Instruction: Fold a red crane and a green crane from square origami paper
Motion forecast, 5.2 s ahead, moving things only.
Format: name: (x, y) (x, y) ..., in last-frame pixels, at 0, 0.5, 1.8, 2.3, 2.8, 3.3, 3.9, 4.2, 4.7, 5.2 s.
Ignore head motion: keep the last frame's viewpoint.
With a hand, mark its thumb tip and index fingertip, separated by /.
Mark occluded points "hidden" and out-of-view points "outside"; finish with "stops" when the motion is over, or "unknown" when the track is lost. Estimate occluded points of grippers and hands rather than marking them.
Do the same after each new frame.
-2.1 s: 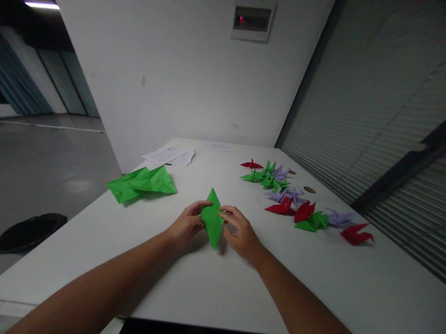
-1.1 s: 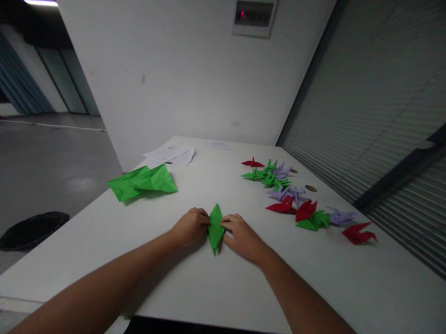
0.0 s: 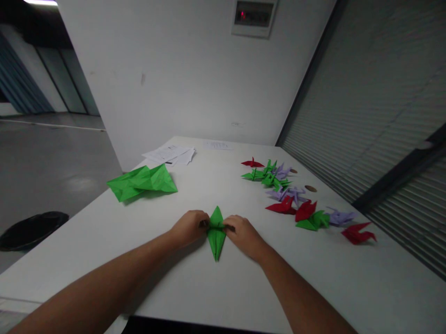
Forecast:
left hand: (203, 227)/(209, 228) (204, 227)/(210, 230) (211, 221)/(210, 223) (216, 222)/(207, 211) (216, 220)/(205, 218) (216, 221)/(206, 211) (216, 222)/(208, 217) (217, 227)/(209, 220) (214, 218)/(202, 213) (214, 220)/(208, 217)
right hand: (226, 229)/(219, 230) (226, 232)/(218, 232) (224, 218)/(227, 222) (221, 222)/(228, 218) (221, 223)/(227, 217) (221, 222)/(227, 216) (222, 222)/(226, 221) (219, 227)/(228, 229) (222, 226)/(222, 223) (221, 228)/(222, 222)

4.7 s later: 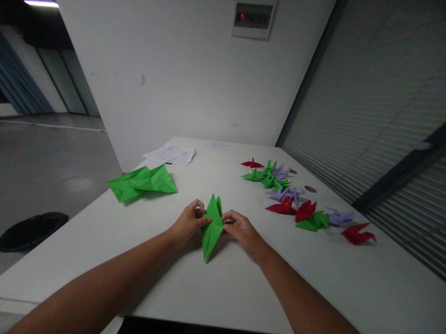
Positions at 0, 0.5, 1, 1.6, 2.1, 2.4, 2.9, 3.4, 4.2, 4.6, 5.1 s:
partly folded green paper crane: (212, 226) (213, 227) (215, 229) (220, 231) (218, 226) (218, 226) (217, 225) (216, 225) (213, 228) stops
left hand: (214, 219)/(203, 213) (215, 221)/(208, 218) (217, 223)/(211, 220) (218, 228)/(217, 223) (212, 223)/(212, 219) (213, 224)/(210, 214) (214, 221)/(208, 207) (215, 219)/(209, 216) (218, 223)/(208, 209) (216, 219)/(206, 208) (219, 223)/(209, 212)
right hand: (222, 226)/(222, 223) (221, 228)/(222, 223) (216, 229)/(223, 222) (221, 225)/(228, 217) (221, 223)/(232, 204) (221, 223)/(231, 204) (220, 220)/(227, 216) (221, 221)/(229, 224) (219, 223)/(226, 222) stops

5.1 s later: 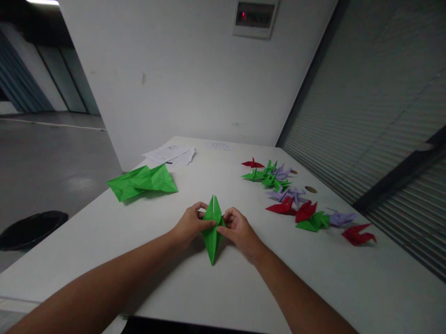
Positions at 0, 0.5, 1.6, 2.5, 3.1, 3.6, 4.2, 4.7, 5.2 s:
partly folded green paper crane: (213, 228) (217, 228) (221, 222) (220, 221) (217, 226) (216, 224) (213, 217) (210, 212) (210, 212)
left hand: (219, 223)/(209, 212) (222, 232)/(215, 215) (221, 241)/(216, 213) (213, 214)/(214, 208) (219, 222)/(214, 213) (219, 221)/(211, 211) (216, 215)/(207, 206) (212, 210)/(203, 202) (212, 210)/(202, 201)
right hand: (217, 228)/(226, 220) (216, 225)/(222, 221) (227, 211)/(229, 221) (222, 216)/(223, 222) (218, 221)/(220, 228) (215, 223)/(213, 226) (209, 227)/(213, 232) (207, 234)/(212, 237) (206, 233)/(210, 231)

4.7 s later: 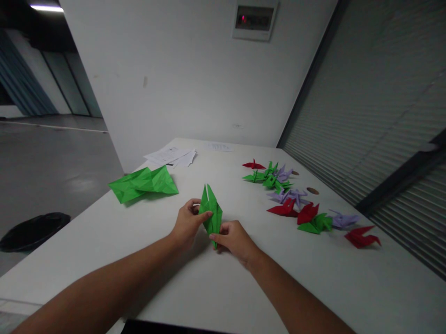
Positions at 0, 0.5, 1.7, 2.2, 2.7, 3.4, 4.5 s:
partly folded green paper crane: (211, 214) (211, 214) (218, 220) (220, 218) (215, 220) (215, 221) (221, 220)
left hand: (213, 212)/(204, 204) (213, 212)/(203, 202) (218, 219)/(220, 206) (219, 220)/(221, 215) (217, 219)/(213, 212) (219, 222)/(214, 216) (225, 239)/(219, 221)
right hand: (208, 236)/(213, 239) (207, 235)/(211, 233) (216, 227)/(217, 222) (220, 222)/(223, 221) (218, 223)/(218, 226) (217, 223)/(219, 225) (222, 217)/(227, 224)

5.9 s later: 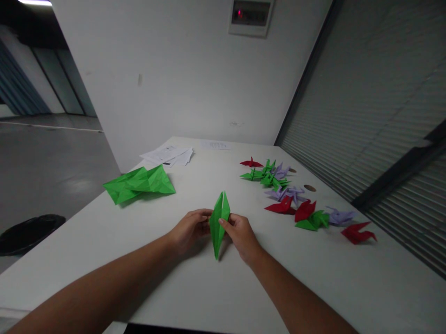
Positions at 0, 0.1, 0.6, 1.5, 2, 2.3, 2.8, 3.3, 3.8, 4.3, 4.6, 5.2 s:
partly folded green paper crane: (220, 224) (220, 224) (218, 226) (215, 222) (214, 224) (210, 219) (205, 212) (210, 223) (216, 226) (218, 224) stops
left hand: (211, 218)/(217, 215) (212, 219)/(217, 213) (217, 224)/(217, 218) (216, 223)/(210, 215) (217, 226)/(212, 214) (214, 219)/(206, 210) (208, 211)/(200, 203) (215, 222)/(208, 215) (218, 224)/(213, 212) (216, 224)/(216, 220) (217, 227)/(216, 219) (218, 232)/(216, 219)
right hand: (218, 219)/(217, 222) (218, 219)/(216, 221) (214, 222)/(212, 223) (211, 227)/(216, 236) (209, 231)/(217, 240) (208, 238)/(213, 245) (208, 238)/(211, 247) (214, 222)/(217, 229) (218, 221)/(223, 226) (220, 218)/(225, 224) stops

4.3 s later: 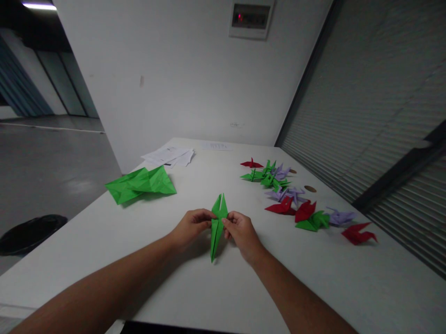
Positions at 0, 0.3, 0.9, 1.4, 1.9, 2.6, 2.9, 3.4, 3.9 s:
left hand: (216, 223)/(216, 219) (218, 227)/(217, 218) (218, 232)/(217, 219) (216, 227)/(215, 211) (216, 227)/(212, 209) (217, 226)/(212, 211) (217, 225)/(213, 213) (215, 224)/(216, 221) (218, 229)/(216, 221)

